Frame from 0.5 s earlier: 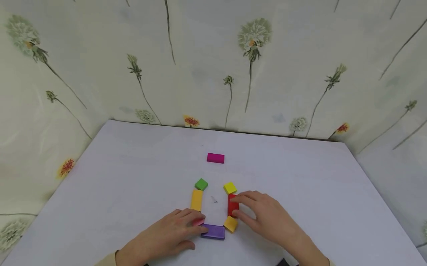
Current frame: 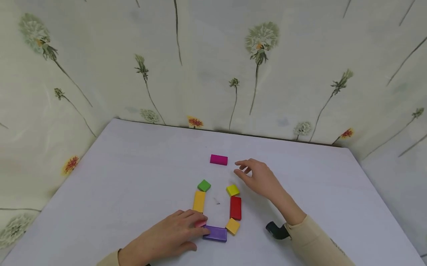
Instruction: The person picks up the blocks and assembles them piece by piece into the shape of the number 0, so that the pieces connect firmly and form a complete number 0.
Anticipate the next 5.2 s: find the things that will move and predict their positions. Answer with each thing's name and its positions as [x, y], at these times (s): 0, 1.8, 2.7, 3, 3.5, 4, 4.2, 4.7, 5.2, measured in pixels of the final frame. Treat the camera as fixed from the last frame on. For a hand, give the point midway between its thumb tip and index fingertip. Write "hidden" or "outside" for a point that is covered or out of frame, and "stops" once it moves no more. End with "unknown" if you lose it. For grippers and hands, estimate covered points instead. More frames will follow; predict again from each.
magenta rectangular block: [219, 160] [218, 165] [220, 175] [220, 176] [219, 177] [218, 179] [218, 180] [218, 181] hidden
right hand: [242, 168] [231, 163] [232, 172] [231, 174] [231, 174] [231, 176] stops

